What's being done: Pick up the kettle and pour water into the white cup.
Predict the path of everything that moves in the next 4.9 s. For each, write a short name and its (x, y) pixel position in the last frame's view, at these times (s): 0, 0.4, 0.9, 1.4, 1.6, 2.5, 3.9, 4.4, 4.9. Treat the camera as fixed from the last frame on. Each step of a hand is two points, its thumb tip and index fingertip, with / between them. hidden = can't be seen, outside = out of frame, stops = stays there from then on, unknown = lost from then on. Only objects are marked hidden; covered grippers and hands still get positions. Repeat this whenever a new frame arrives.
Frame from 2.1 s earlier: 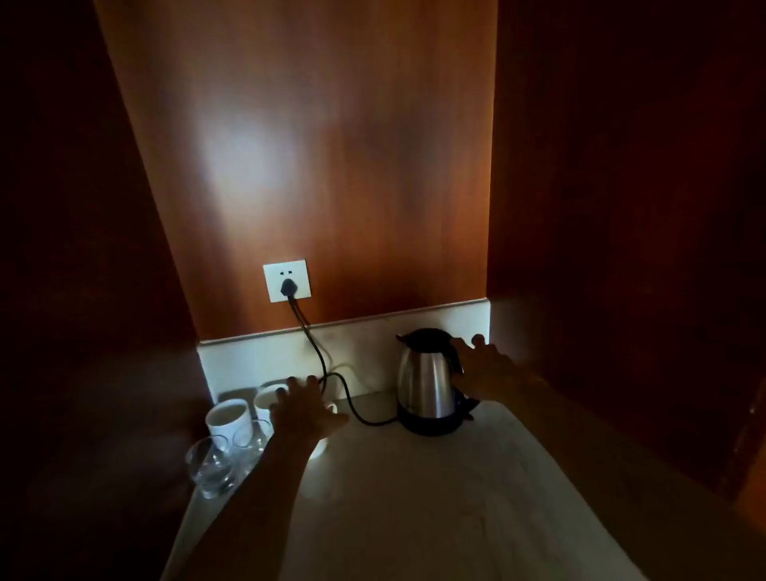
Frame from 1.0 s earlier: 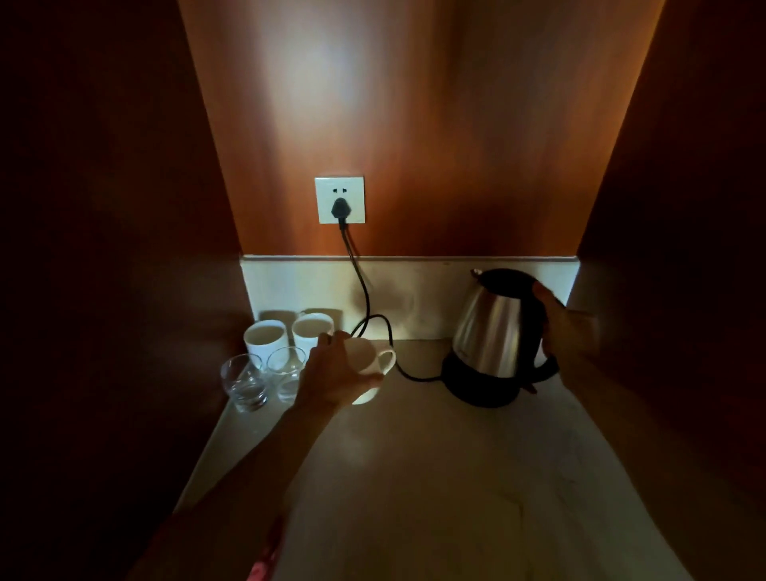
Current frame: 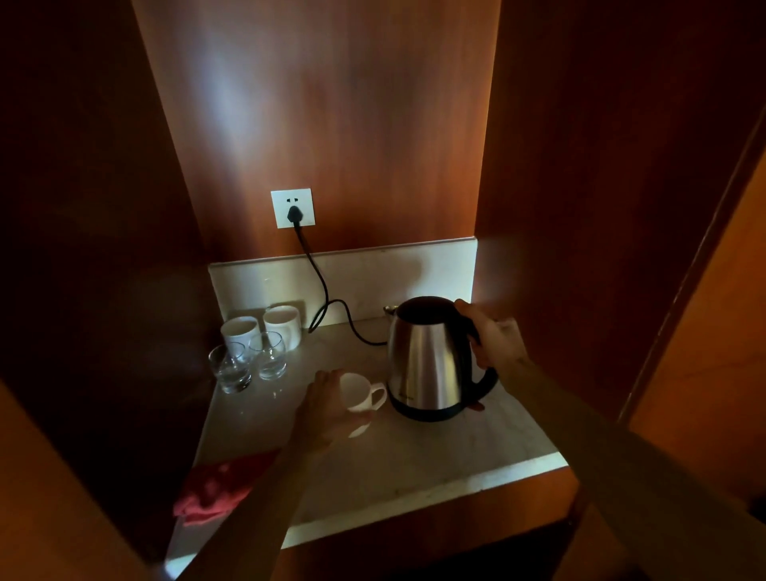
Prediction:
stainless steel electric kettle: (431, 358) (434, 372) (439, 388) (442, 391) (442, 390) (440, 382) (436, 378) (437, 379) (439, 395)
right hand: (459, 303)/(469, 337) (457, 311)/(470, 344) (442, 314)/(471, 341) (422, 320)/(454, 337) (416, 323)/(446, 336) (403, 317)/(435, 327) (391, 314)/(425, 322) (391, 317)/(425, 325) (406, 320)/(441, 335)

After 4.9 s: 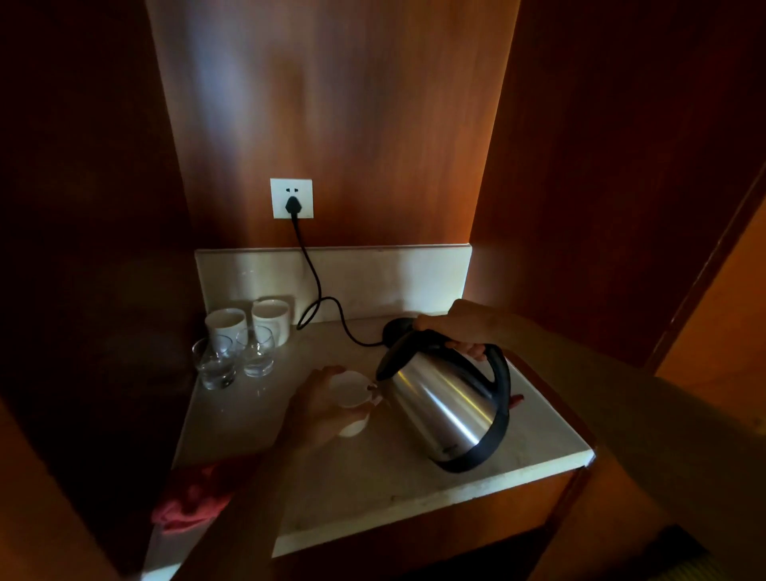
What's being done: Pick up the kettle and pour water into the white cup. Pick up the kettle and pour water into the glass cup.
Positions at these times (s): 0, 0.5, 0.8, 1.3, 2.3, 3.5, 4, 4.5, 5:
stainless steel electric kettle: (444, 401) (445, 367) (438, 331) (422, 301) (415, 293) stops
white mug with handle: (348, 401) (346, 382) (355, 353) (332, 340) (328, 333) (322, 338) stops
clear glass tumbler: (256, 351) (256, 351) (256, 351) (256, 351) (256, 351) hidden (253, 350) (273, 365) (312, 383)
left hand: (373, 408)/(347, 369) (377, 381)/(348, 353) (386, 345)/(356, 326) (364, 321)/(328, 316) (353, 321)/(326, 312) (316, 332)/(287, 312) (244, 350)/(218, 331) (301, 383)/(278, 338) (335, 399)/(318, 368)
right hand: (414, 324)/(449, 341) (452, 296)/(474, 327) (464, 276)/(473, 309) (446, 255)/(450, 285) (439, 260)/(445, 287) (392, 276)/(392, 262) (232, 361)/(247, 327) (270, 373)/(278, 348) (413, 275)/(420, 267)

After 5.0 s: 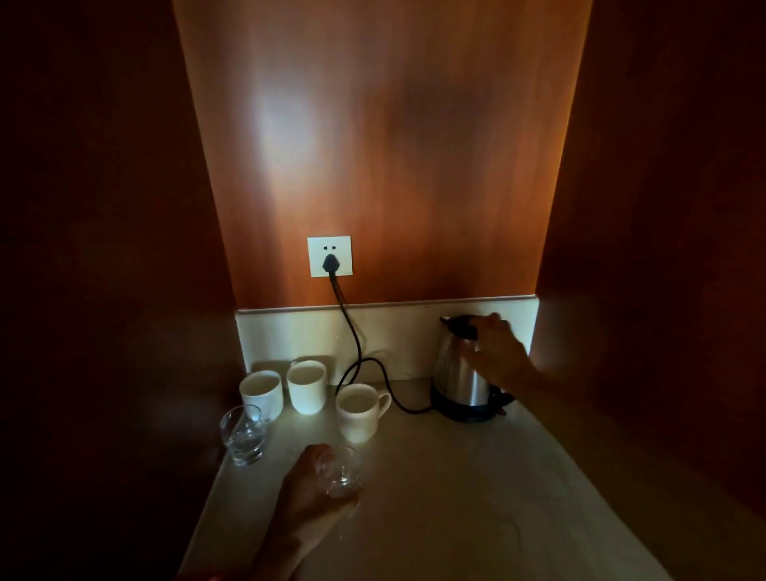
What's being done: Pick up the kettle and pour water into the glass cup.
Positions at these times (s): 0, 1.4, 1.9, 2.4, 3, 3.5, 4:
stainless steel electric kettle: (467, 368) (486, 402) (457, 523) (445, 540) (436, 523) (434, 511) (434, 508)
clear glass tumbler: (340, 474) (340, 488) (342, 508) stops
left hand: (363, 501)/(345, 460) (362, 510)/(352, 472) (361, 539)/(349, 489) (363, 534)/(346, 483) (362, 534)/(344, 480) (361, 535)/(345, 474) (361, 532)/(344, 472)
right hand: (462, 345)/(472, 332) (528, 337)/(541, 379) (475, 412)/(506, 466) (426, 419)/(464, 459) (397, 417)/(439, 442) (380, 410)/(420, 425) (379, 412)/(419, 424)

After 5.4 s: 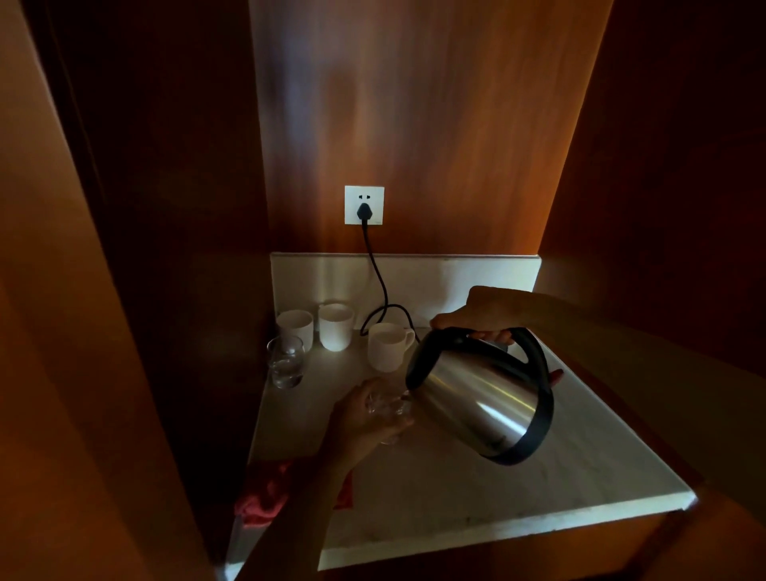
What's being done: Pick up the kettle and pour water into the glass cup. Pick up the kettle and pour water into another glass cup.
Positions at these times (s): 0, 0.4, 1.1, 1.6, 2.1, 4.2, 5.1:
stainless steel electric kettle: (481, 394) (483, 403) (493, 358) (503, 306) (492, 309) stops
clear glass tumbler: (389, 411) (388, 409) (391, 383) (386, 355) (359, 356) (300, 368) (302, 373)
clear glass tumbler: (285, 362) (285, 362) (285, 362) (285, 362) (285, 362) (333, 343) (383, 397)
left hand: (412, 423)/(392, 384) (412, 422)/(395, 385) (417, 392)/(397, 366) (414, 351)/(388, 326) (388, 352)/(361, 330) (329, 367)/(315, 358) (419, 431)/(400, 382)
right hand: (434, 324)/(468, 333) (443, 326)/(485, 342) (515, 289)/(536, 337) (537, 271)/(534, 312) (522, 274)/(525, 310) (332, 338)/(330, 310) (397, 388)/(393, 366)

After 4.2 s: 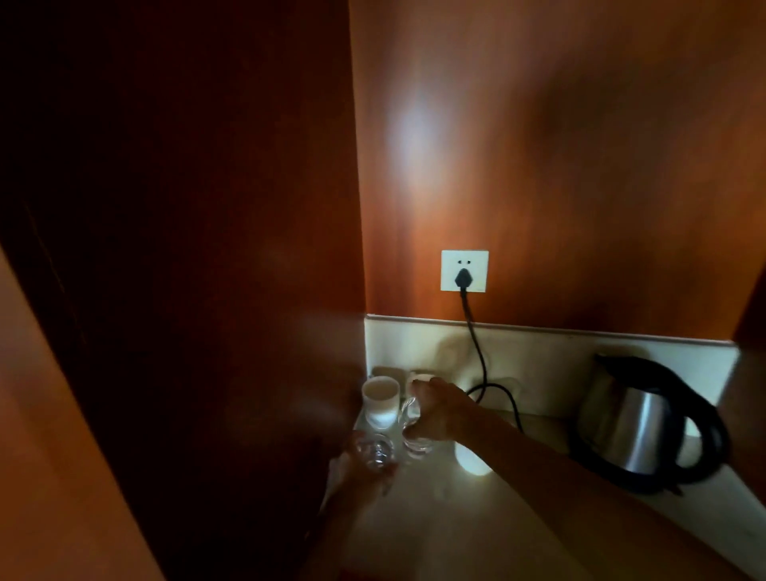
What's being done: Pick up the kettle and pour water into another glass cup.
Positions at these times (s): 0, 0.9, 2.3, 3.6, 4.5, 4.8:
stainless steel electric kettle: (638, 423) (638, 423) (651, 491) outside outside outside
clear glass tumbler: (416, 425) (465, 516) (470, 527) (477, 552) (475, 545) (479, 551)
left hand: (401, 464)/(386, 450) outside/(482, 513) (503, 580)/(472, 506) outside/(467, 521) outside/(467, 528) outside/(468, 522)
right hand: (406, 431)/(412, 392) (473, 525)/(475, 488) (725, 416)/(746, 488) (585, 503)/(649, 570) (540, 483)/(603, 525) (539, 478)/(601, 519)

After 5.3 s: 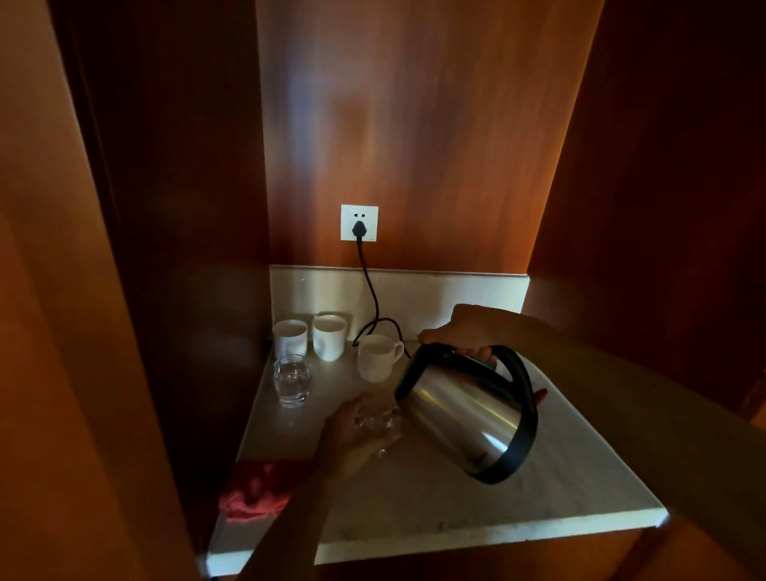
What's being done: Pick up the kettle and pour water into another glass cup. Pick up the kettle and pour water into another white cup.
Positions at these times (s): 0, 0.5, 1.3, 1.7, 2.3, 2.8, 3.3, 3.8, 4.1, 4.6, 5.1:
stainless steel electric kettle: (467, 411) (465, 408) (462, 406) (466, 411) (475, 386) (494, 325) (482, 324) (478, 323) (473, 328) stops
clear glass tumbler: (377, 425) (378, 423) (378, 424) (378, 423) (390, 392) (415, 332) (403, 317) (398, 320) (377, 324) (349, 348) (348, 359)
left hand: (396, 438)/(372, 397) (395, 440)/(374, 396) (397, 438)/(374, 396) (399, 438)/(378, 399) (408, 395)/(382, 361) (428, 340)/(423, 327) (423, 324)/(404, 303) (414, 329)/(394, 309) (399, 327)/(373, 308) (362, 351)/(351, 339) (366, 354)/(337, 347)
right hand: (419, 334)/(453, 351) (413, 336)/(449, 348) (407, 335)/(444, 344) (415, 336)/(453, 347) (482, 314)/(510, 349) (522, 286)/(524, 323) (513, 292)/(512, 327) (503, 293)/(506, 322) (500, 299)/(505, 329) (490, 299)/(492, 297) (483, 308)/(494, 299)

